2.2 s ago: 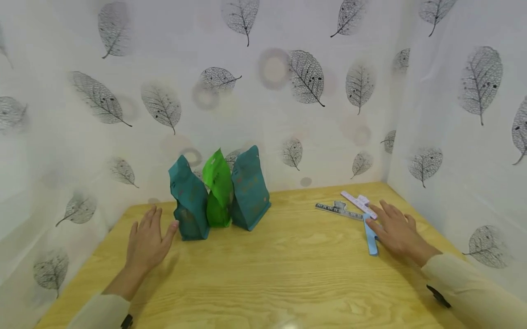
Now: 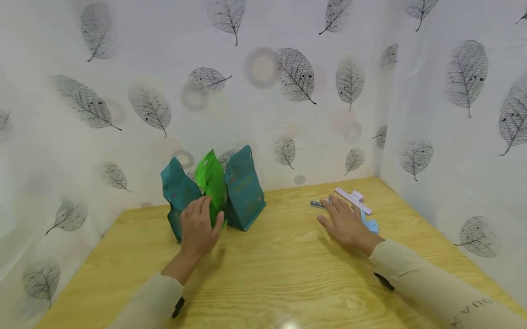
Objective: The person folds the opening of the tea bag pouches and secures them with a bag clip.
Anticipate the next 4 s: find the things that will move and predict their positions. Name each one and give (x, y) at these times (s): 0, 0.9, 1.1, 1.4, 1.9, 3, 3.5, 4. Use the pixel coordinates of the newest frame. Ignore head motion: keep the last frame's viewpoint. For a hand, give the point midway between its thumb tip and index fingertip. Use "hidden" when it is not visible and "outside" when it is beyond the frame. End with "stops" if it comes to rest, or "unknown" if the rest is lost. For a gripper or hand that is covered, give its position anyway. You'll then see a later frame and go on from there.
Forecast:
teal tea pouch: (244, 190) (244, 190) (244, 190) (247, 192) (247, 193) (259, 206) (263, 207) (267, 211)
left hand: (216, 204) (229, 204) (230, 204) (236, 212) (237, 220) (257, 237) (260, 236) (249, 215)
right hand: (320, 208) (303, 211) (298, 212) (292, 215) (284, 217) (275, 225) (285, 223) (293, 224)

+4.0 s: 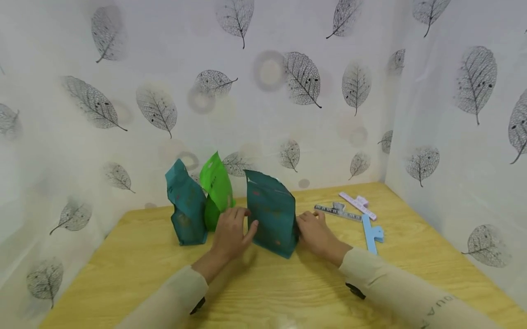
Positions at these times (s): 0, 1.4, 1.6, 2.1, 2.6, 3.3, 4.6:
teal tea pouch: (271, 214) (280, 229) (280, 229) (280, 230) (280, 230) (280, 232) (283, 236)
left hand: (253, 218) (262, 227) (261, 225) (258, 203) (276, 190) (283, 198) (287, 208)
right hand: (297, 227) (309, 214) (310, 204) (303, 204) (298, 200) (298, 202) (296, 211)

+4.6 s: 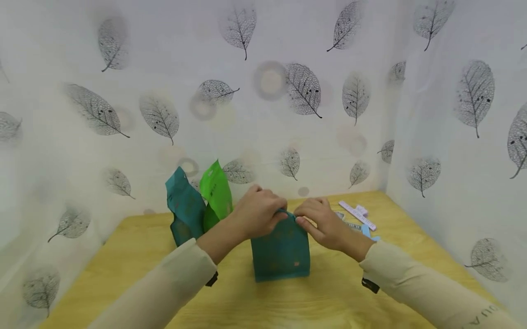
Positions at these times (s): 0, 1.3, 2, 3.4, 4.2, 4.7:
left hand: (285, 217) (283, 220) (280, 220) (280, 214) (273, 208) (271, 209)

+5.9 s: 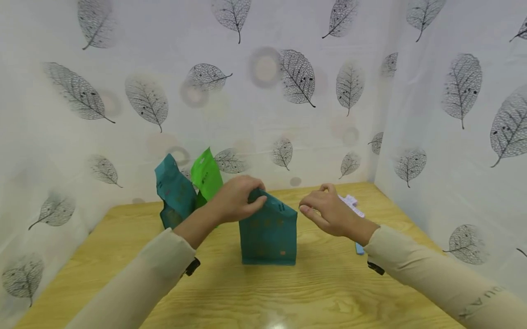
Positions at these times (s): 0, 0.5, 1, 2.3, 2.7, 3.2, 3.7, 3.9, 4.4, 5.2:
blue bag clip: (359, 247) (359, 247) (357, 234) (366, 238) (368, 243) (354, 231) (342, 217) (336, 212) (332, 208) (319, 201)
right hand: (301, 212) (345, 214) (366, 226) (364, 232) (367, 240) (355, 235) (343, 218) (337, 212) (332, 205) (320, 201)

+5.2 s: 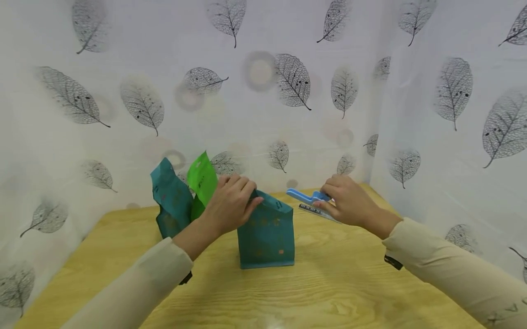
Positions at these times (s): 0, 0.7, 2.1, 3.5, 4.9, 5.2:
teal tea pouch: (266, 231) (266, 231) (267, 231) (269, 230) (276, 229) (282, 226)
blue bag clip: (315, 199) (303, 199) (283, 202) (279, 199) (287, 200) (294, 199)
left hand: (257, 196) (257, 197) (258, 194) (261, 192) (229, 190) (214, 189)
right hand: (317, 203) (307, 203) (290, 204) (290, 209) (297, 217) (303, 213)

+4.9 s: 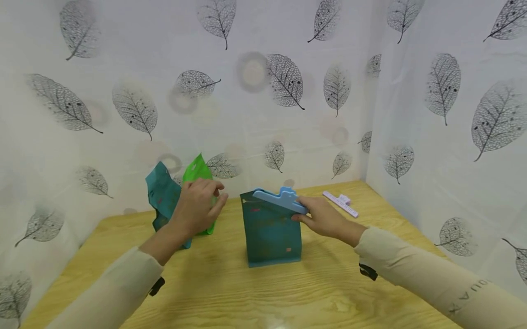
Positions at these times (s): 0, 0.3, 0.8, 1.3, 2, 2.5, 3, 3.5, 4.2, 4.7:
teal tea pouch: (273, 228) (279, 226) (289, 220) (296, 212) (289, 205) (285, 201) (279, 198) (276, 194) (272, 192) (269, 192)
bright green tea pouch: (198, 175) (198, 175) (198, 175) (198, 175) (201, 194) (201, 198) (204, 202) (219, 214) (233, 227) (235, 228)
blue bag clip: (282, 200) (290, 198) (301, 193) (308, 186) (299, 181) (294, 179) (285, 176) (282, 174) (275, 171) (267, 171)
left hand: (225, 192) (209, 191) (191, 186) (187, 183) (189, 188) (193, 195) (197, 200) (210, 213) (228, 226) (242, 232)
right hand: (293, 216) (299, 212) (308, 205) (317, 201) (311, 198) (304, 196) (297, 194) (292, 192) (285, 192) (274, 193)

